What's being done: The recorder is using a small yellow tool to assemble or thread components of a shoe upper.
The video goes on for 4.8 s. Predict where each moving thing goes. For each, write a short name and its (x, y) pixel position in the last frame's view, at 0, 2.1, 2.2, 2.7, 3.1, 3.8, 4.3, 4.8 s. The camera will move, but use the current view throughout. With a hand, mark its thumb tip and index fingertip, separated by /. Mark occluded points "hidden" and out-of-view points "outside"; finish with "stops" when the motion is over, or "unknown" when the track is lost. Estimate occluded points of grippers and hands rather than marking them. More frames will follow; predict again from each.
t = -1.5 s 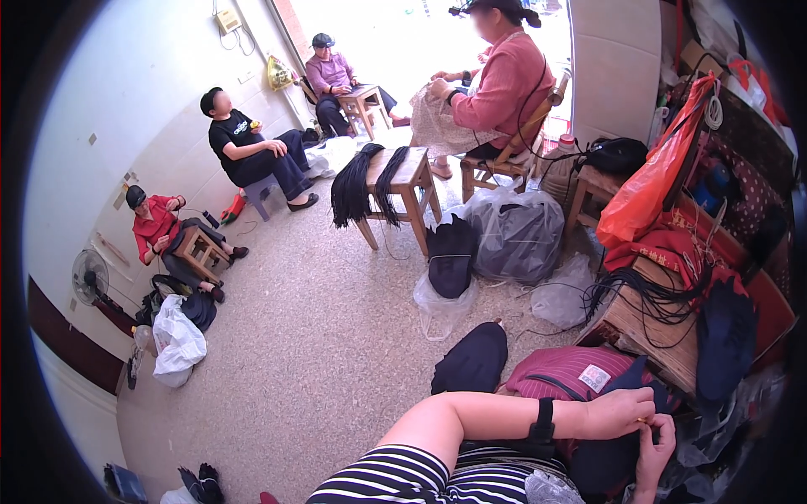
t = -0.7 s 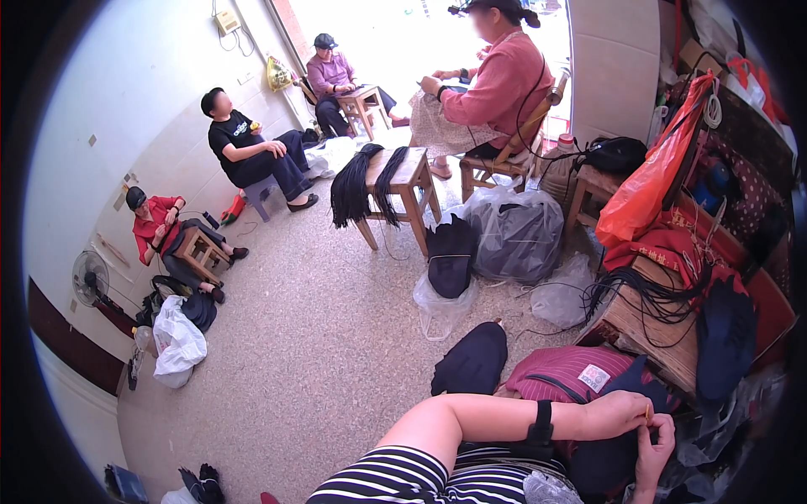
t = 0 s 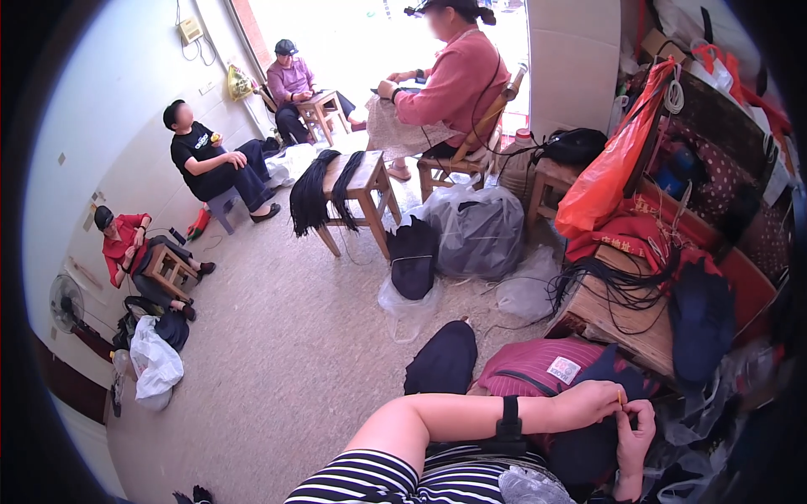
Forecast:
navy laced shoe upper: (585, 444) (587, 430) (587, 431) (586, 430) (580, 435) (581, 420) (587, 424) (590, 422)
small yellow lacing needle: (622, 399) hidden hidden (626, 391) (622, 389) (563, 380) (563, 402) (564, 400)
left hand: (618, 409)/(621, 403) (619, 404)/(617, 400) (619, 404)/(617, 399) (619, 402)/(618, 396) (614, 402)/(614, 394) (559, 401)/(553, 394) (545, 418)/(538, 408) (544, 414)/(536, 404)
right hand: (620, 414)/(626, 413) (617, 406)/(623, 402) (618, 406)/(623, 402) (618, 405)/(622, 403) (614, 411)/(618, 410) (597, 412)/(604, 402) (592, 417)/(602, 398) (593, 418)/(606, 398)

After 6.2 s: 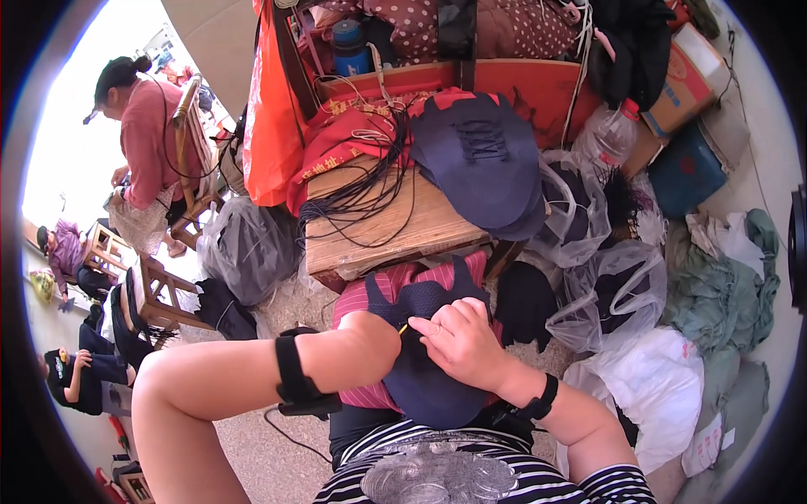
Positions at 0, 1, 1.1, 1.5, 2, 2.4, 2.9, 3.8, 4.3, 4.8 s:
navy laced shoe upper: (429, 350) (426, 353) (426, 350) (431, 352) (439, 354) (448, 351) (458, 353) (458, 357) (465, 356) (464, 348)
small yellow lacing needle: (403, 329) (401, 323) (397, 324) (426, 321) (425, 319) (427, 319) (446, 317) (444, 323) (436, 326) (461, 324)
left hand: (370, 363)/(361, 354) (362, 342)/(360, 334) (358, 335)/(357, 325) (393, 338)/(393, 330) (408, 327)/(405, 323) (407, 320)/(410, 328) (421, 315)/(424, 328) (426, 323)/(417, 320) (451, 336)/(416, 322) (441, 339)/(408, 321)
right hand: (428, 341)/(413, 322) (432, 340)/(417, 323) (429, 335)/(416, 317) (431, 329)/(428, 317) (443, 314)/(440, 312) (443, 311)/(444, 312) (444, 320)/(464, 311) (456, 327)/(467, 323) (454, 327)/(479, 324) (498, 337)/(520, 333)

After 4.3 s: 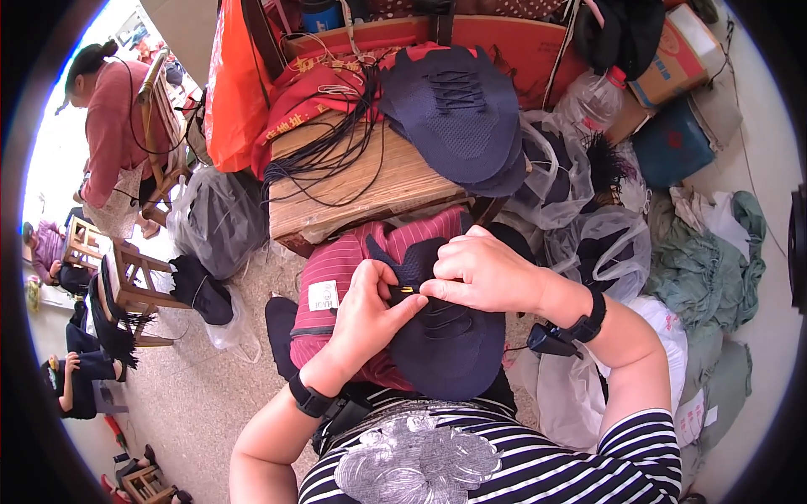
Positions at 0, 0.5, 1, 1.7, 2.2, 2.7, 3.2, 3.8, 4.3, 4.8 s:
navy laced shoe upper: (441, 323) (441, 314) (444, 324) (442, 316) (442, 311) (426, 303) stops
small yellow lacing needle: (410, 290) (437, 287) (422, 292) (476, 267) (499, 263) (467, 250) (461, 250) (458, 251) (462, 249) (475, 241)
left hand: (425, 300)/(388, 286) (415, 303)/(379, 285) (422, 305)/(381, 283) (419, 305)/(380, 283) (392, 285)/(367, 253) (378, 282)/(355, 247) (391, 289)/(390, 282) (387, 293)/(385, 289) (389, 296)/(386, 289) (380, 303)/(374, 296)
right hand: (429, 291)/(456, 287) (477, 301)/(501, 297) (437, 308)/(456, 295) (480, 288)/(502, 292) (501, 251)/(489, 274) (474, 257)/(466, 274) (465, 259)/(457, 277) (462, 262)/(455, 281) (465, 261)/(457, 281) (480, 257)/(481, 258)

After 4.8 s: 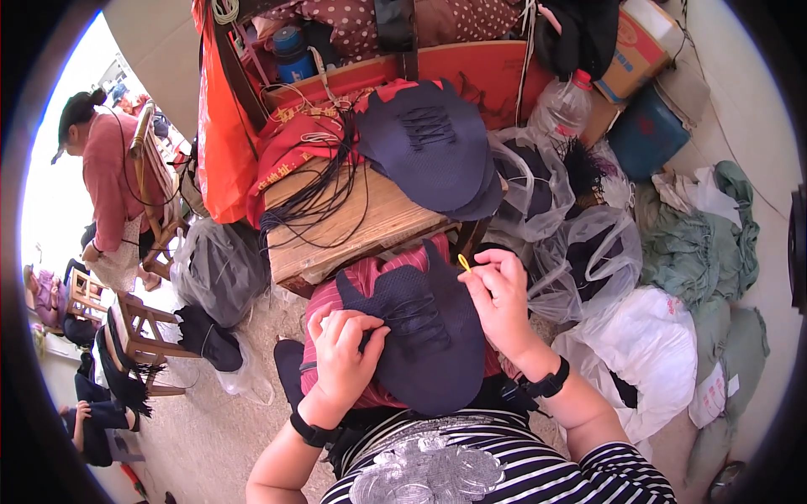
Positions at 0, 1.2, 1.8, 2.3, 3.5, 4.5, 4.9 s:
small yellow lacing needle: (464, 263) (453, 295) (455, 292) (457, 290) (454, 297) (466, 273) (477, 275)
left hand: (383, 332)/(376, 327) (392, 324)/(379, 317) (392, 338)/(391, 333) (384, 324)/(378, 320) (389, 333)/(384, 333) (364, 319)/(344, 289) (365, 304)/(357, 279)
right hand: (470, 278)/(471, 278) (444, 311)/(446, 303) (443, 312)/(443, 299) (445, 314)/(443, 298) (444, 320)/(441, 303) (456, 285)/(447, 289) (460, 281)/(455, 283)

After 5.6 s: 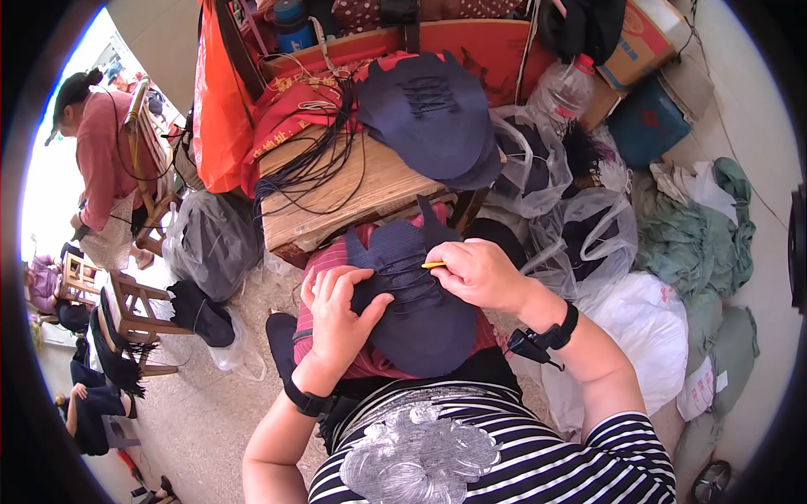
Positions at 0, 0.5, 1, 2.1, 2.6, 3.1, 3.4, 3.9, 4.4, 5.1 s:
navy laced shoe upper: (414, 292) (417, 291) (414, 292) (417, 297) (413, 293) (414, 293) (410, 294) (411, 296) (412, 283) (424, 106)
small yellow lacing needle: (434, 265) (445, 263) (449, 273) (422, 269) (457, 242) (453, 247) (461, 239) (469, 246) (471, 252) (458, 122)
left hand: (385, 300)/(368, 276) (392, 318)/(368, 277) (393, 315)/(388, 303) (397, 322)/(379, 285) (388, 309)/(374, 282) (390, 286)/(383, 281) (361, 285)/(355, 277) (358, 299)/(353, 275) (313, 289)/(305, 272) (291, 365)/(286, 360)
right hand: (435, 274)/(434, 262) (440, 280)/(442, 265) (443, 291)/(443, 278) (423, 287)/(425, 273) (436, 265)/(437, 259) (435, 265)/(434, 257) (443, 258)/(440, 251) (447, 262)/(454, 254) (452, 268)/(444, 261) (441, 139)/(443, 139)

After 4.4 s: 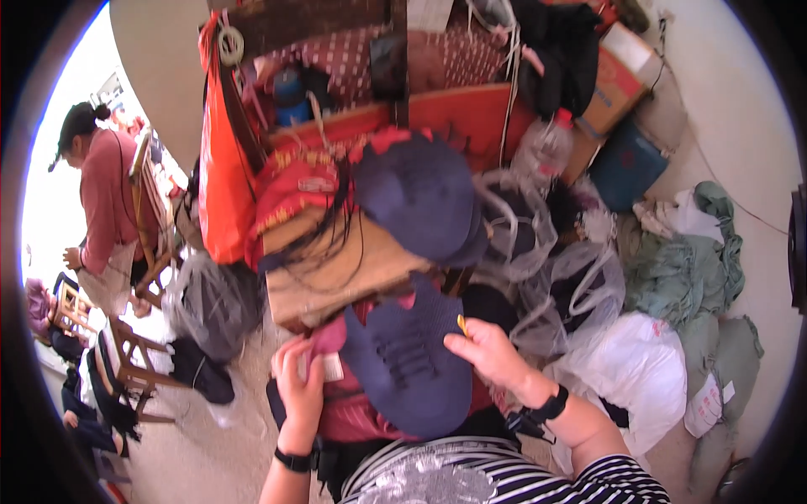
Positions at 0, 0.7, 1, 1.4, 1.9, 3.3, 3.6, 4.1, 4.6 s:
navy laced shoe upper: (410, 355) (415, 193) stops
small yellow lacing needle: (463, 325) (447, 209) (411, 337) (428, 334) (430, 330) (457, 270) (424, 269) (403, 233) hidden
navy unlaced shoe upper: (275, 401) (275, 401) (275, 401) (284, 420) (291, 417) (389, 404) (394, 391) stops
black shoelace: hidden hidden hidden hidden hidden hidden (353, 275) (346, 279) (285, 318)
left hand: (317, 361)/(309, 347) (292, 429)/(287, 424) (311, 436)/(294, 438) (320, 437)/(290, 437) (312, 437)/(290, 435) (422, 385)/(437, 366) (338, 309)/(332, 291) (337, 304)/(336, 295) (350, 340)/(350, 333)
right hand: (447, 341)/(438, 334) (432, 226)/(433, 225) (407, 340)/(406, 335) (419, 336)/(416, 336) (420, 330)/(416, 329) (445, 274)/(437, 281) (413, 277)/(408, 270) (405, 245)/(401, 209) (384, 299)/(381, 321)

